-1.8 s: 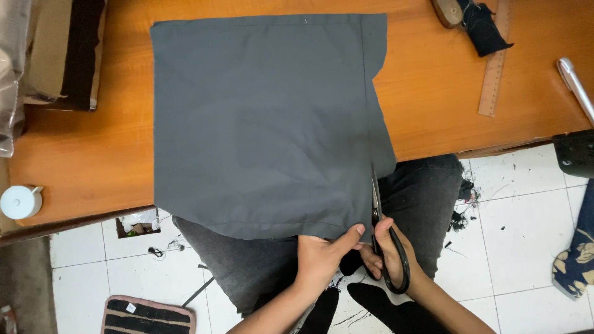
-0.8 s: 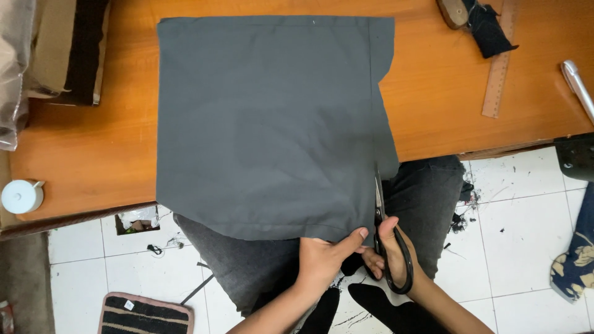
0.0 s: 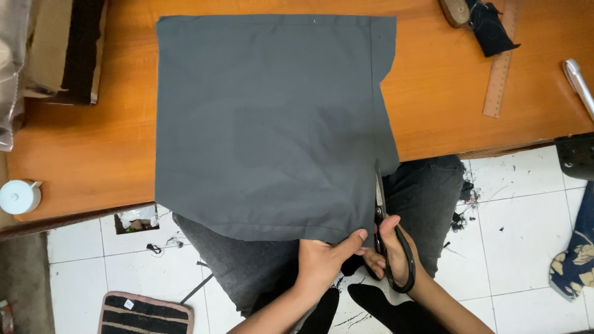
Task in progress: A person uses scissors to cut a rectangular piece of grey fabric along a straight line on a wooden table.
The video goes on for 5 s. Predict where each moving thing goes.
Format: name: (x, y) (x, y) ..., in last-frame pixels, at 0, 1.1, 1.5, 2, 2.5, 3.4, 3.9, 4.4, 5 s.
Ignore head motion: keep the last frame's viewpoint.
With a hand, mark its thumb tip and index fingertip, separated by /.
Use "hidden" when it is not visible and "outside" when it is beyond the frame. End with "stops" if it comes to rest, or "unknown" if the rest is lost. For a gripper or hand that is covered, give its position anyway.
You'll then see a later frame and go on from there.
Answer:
left hand: (362, 231)/(352, 226) (364, 234)/(355, 231) (363, 235)/(354, 238) (363, 236)/(355, 240) (361, 237)/(355, 231) (361, 239)/(356, 237) (361, 241)/(354, 239) stops

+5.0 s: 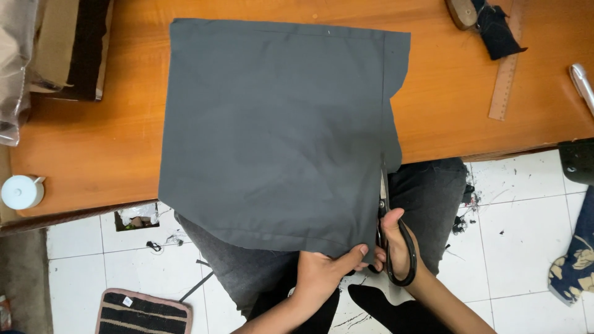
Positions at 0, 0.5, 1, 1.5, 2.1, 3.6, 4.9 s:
left hand: (364, 246)/(356, 240) (364, 248)/(358, 243) (363, 250)/(356, 239) (362, 252)/(356, 242) (359, 253)/(355, 241) (361, 258)/(355, 246) (362, 262)/(365, 252)
right hand: (397, 209)/(370, 243) (397, 208)/(371, 240) (399, 207)/(365, 239) (398, 205)/(363, 237) (399, 202)/(370, 232) (400, 200)/(356, 223) (394, 196)/(378, 239)

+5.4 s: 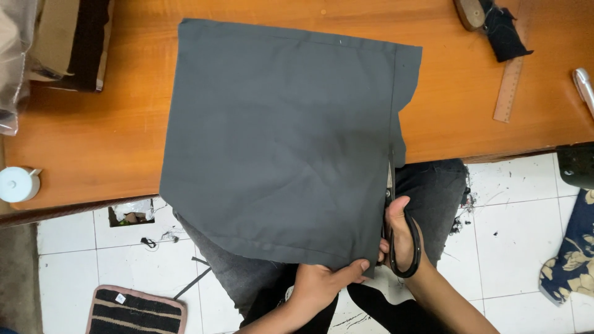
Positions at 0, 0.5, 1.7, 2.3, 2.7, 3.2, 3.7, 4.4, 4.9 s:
black-handled scissors: (392, 210) (392, 208) (393, 204) (397, 201) (397, 199) (397, 198) (398, 196) stops
left hand: (366, 261)/(365, 251) (366, 265)/(364, 257) (365, 268)/(362, 259) (365, 268)/(358, 263) (365, 270)/(355, 252) (365, 270)/(355, 252) (366, 273)/(355, 255) (364, 274)/(354, 253) (364, 276)/(353, 260)
right hand: (404, 198)/(384, 245) (406, 197)/(380, 243) (406, 190)/(360, 205) (409, 190)/(355, 201) (409, 186)/(360, 192) (407, 182)/(370, 203) (408, 182)/(365, 200) (408, 178)/(366, 197) (409, 178)/(364, 195)

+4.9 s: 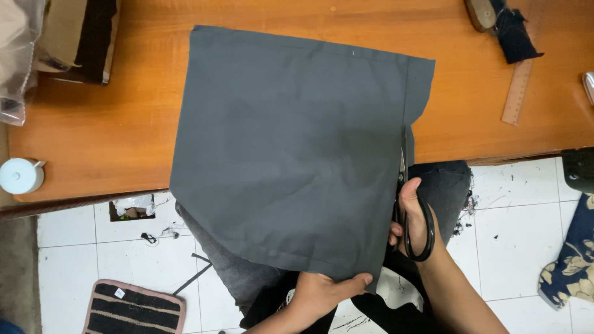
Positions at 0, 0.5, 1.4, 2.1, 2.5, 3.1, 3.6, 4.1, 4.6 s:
black-handled scissors: (405, 193) (404, 192) (405, 187) (405, 185) (404, 183) (405, 180) (405, 179) (405, 179) (405, 174)
left hand: (368, 277)/(357, 260) (368, 276)/(356, 256) (364, 275)/(350, 249) (363, 279)/(351, 268) (364, 280)/(350, 258) (364, 283)/(354, 267) (364, 286)/(352, 260) (363, 290)/(352, 267) (363, 290)/(352, 271)
right hand: (417, 179)/(370, 195) (413, 174)/(380, 210) (417, 171)/(374, 193) (418, 168)/(377, 185) (416, 165)/(381, 196) (418, 162)/(377, 180) (418, 160)/(381, 183) (418, 160)/(377, 179) (418, 156)/(380, 178)

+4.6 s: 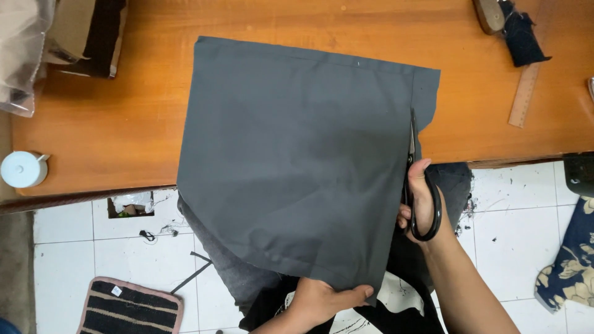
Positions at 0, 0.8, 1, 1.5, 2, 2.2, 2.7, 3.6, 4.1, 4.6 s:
grey fabric piece: (301, 161) (303, 173) (300, 175) (300, 185) (297, 189) (293, 174) (296, 137) stops
black-handled scissors: (412, 174) (414, 176) (413, 176) (414, 176) (414, 175) (414, 175) (410, 188) (411, 185) (408, 181) (409, 178)
left hand: (369, 291)/(357, 271) (366, 301)/(356, 285) (367, 305)/(358, 288) (364, 310)/(356, 294) (355, 305)/(352, 299) (339, 307)/(337, 304) (395, 136)/(397, 94) (403, 142)/(392, 90) (402, 143)/(394, 90) unknown
right hand: (426, 156)/(387, 178) (426, 154)/(389, 180) (427, 155)/(390, 179) (427, 157)/(383, 169) (426, 155)/(403, 191) (424, 154)/(404, 193) (417, 173)/(391, 191) (416, 170)/(388, 191) (416, 165)/(386, 184) (414, 162)/(385, 182)

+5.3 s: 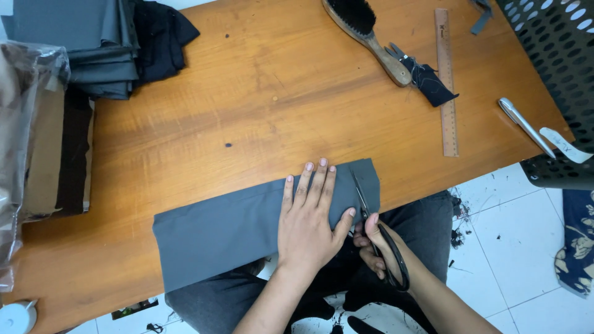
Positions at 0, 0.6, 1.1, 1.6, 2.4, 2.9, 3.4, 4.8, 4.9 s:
left hand: (353, 210)/(333, 166) (353, 211)/(332, 168) (354, 213)/(332, 169) (353, 215)/(333, 169) (354, 220)/(334, 173) stops
right hand: (372, 213)/(354, 234) (371, 213)/(354, 234) (369, 211)/(354, 234) (371, 211)/(352, 234) (370, 210)/(353, 238) (370, 212)/(359, 246) (372, 212)/(353, 243) (362, 217)/(359, 249) (360, 217)/(360, 249)

